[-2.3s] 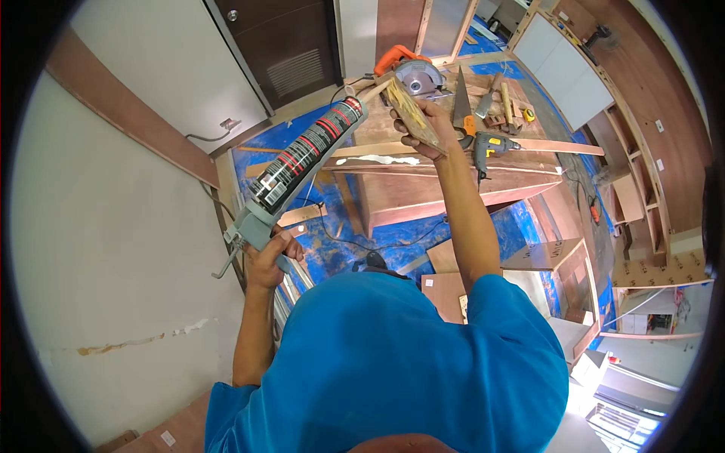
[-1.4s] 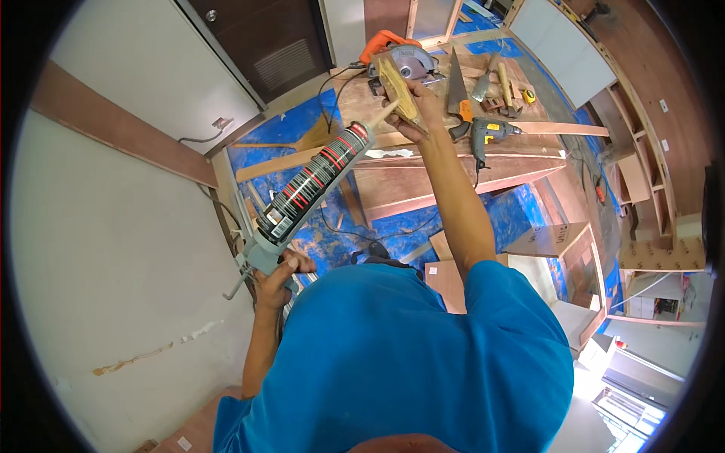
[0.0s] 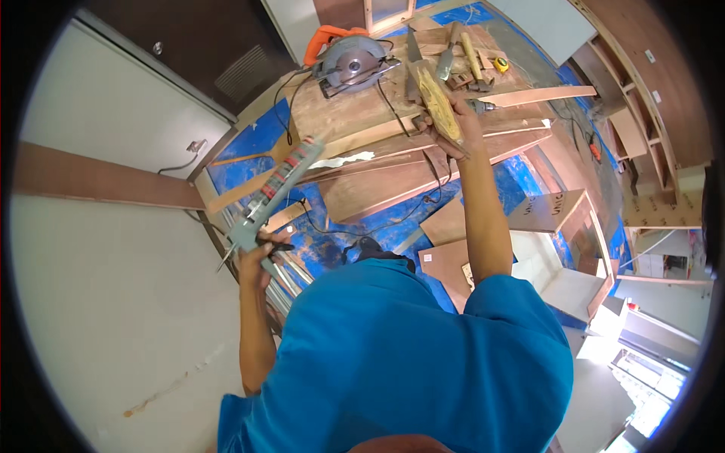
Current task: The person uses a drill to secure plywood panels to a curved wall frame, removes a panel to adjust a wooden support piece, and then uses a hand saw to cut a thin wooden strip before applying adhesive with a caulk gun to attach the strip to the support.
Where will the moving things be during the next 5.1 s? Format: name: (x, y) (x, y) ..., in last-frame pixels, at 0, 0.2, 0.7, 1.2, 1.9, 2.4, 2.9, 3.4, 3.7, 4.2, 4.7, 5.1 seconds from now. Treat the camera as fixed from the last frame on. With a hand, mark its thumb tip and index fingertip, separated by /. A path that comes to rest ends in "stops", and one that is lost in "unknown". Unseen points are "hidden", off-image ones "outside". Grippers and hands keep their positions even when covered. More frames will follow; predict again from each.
gray caulk gun with adhesive cartridge: (275, 193) (325, 178) (355, 139) (358, 147) stops
short wooden block with angled end: (439, 109) (444, 129) (406, 105) (226, 128) (94, 410) hidden hidden hidden hidden hidden hidden hidden
left hand: (270, 243)/(270, 232) (316, 213)/(319, 210) (334, 157)/(349, 165) (310, 231)/(315, 231) (221, 403)/(221, 397) (267, 419)/(266, 416) outside unknown
right hand: (448, 92)/(426, 91) (454, 114)/(438, 110) (405, 123)/(430, 89) (232, 143)/(238, 118) (92, 420)/(80, 394) unknown

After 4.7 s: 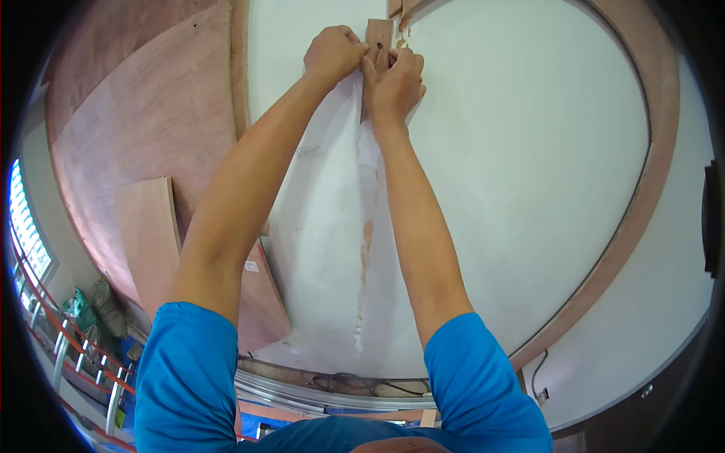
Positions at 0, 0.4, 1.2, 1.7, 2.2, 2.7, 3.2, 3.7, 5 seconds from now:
short wooden block with angled end: (377, 59) (380, 56) (377, 58) (377, 57) (377, 74) stops
left hand: (362, 48)/(353, 52) (337, 112)/(336, 111) (244, 357)/(245, 358) (228, 361)/(228, 359) (259, 388)/(262, 386) (290, 392)/(281, 389) outside unknown
right hand: (362, 63)/(394, 51) (363, 63)/(397, 55) (361, 63)/(391, 56) (361, 66)/(393, 56) (368, 175)/(394, 160) outside unknown

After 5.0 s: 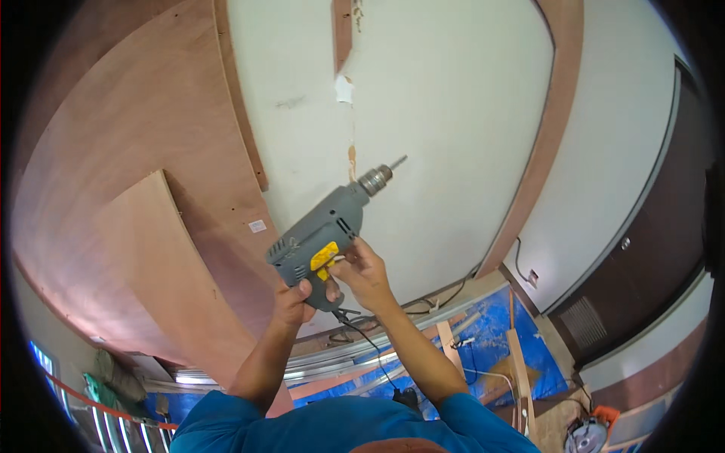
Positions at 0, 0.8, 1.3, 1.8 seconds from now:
gray and yellow corded drill: (321, 236) (343, 190) (332, 185) (307, 38)
left hand: (306, 285)/(320, 251) (341, 236)/(357, 211) (348, 232)/(326, 210) (324, 56)/(285, 64)
right hand: (331, 267)/(331, 236) (367, 210)/(355, 207) (351, 194)/(340, 184) (308, 37)/(334, 13)

